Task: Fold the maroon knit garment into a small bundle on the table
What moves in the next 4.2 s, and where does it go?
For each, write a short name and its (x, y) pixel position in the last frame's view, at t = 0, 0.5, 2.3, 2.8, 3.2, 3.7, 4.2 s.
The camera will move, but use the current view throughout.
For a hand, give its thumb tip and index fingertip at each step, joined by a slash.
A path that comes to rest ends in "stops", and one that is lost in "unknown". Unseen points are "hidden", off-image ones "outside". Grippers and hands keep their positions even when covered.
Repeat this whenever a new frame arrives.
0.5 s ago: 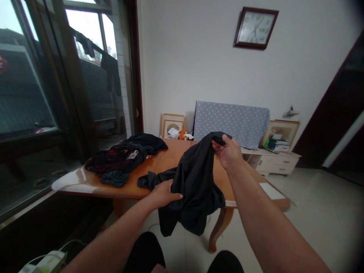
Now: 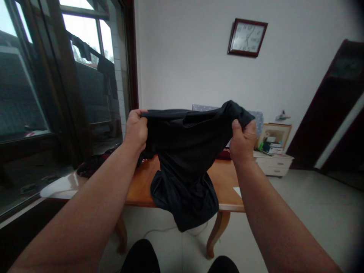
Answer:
dark gray T-shirt: (187, 159) (190, 184) (167, 172) stops
pile of dark clothes: (100, 163) (100, 163) (106, 142) (106, 145) (102, 144) (97, 142) (99, 145)
left hand: (146, 119)/(145, 112) (154, 161)/(156, 154) (131, 148)/(133, 147) (132, 159)/(131, 159) (132, 159)/(131, 158) (130, 157)/(128, 155) (121, 149)/(121, 149)
right hand: (236, 122)/(238, 117) (228, 155)/(229, 156) unknown

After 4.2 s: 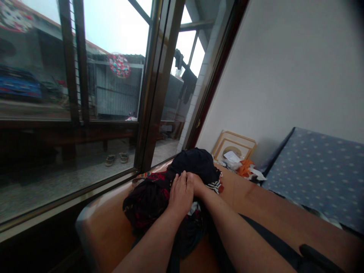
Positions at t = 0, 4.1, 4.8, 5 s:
pile of dark clothes: (173, 193) (165, 197) (169, 200) (171, 204)
left hand: (190, 178)/(187, 173) (195, 196)/(190, 186) (209, 200)/(196, 190) (251, 241)/(246, 220)

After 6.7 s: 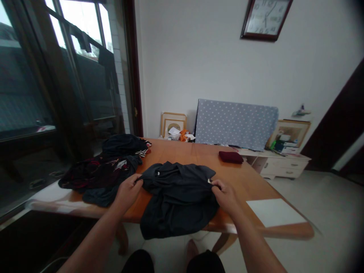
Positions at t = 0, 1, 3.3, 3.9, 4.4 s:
dark gray T-shirt: (179, 196) (182, 198) (182, 173) (172, 170) (173, 162)
left hand: (143, 181)/(146, 182) (137, 169)/(139, 169) (160, 126)/(157, 123) (167, 193)/(166, 186) (155, 173)/(156, 173)
right hand: (214, 189)/(210, 190) (207, 167)/(206, 166) (218, 128)/(221, 123) (215, 179)/(214, 172) (211, 167)/(212, 169)

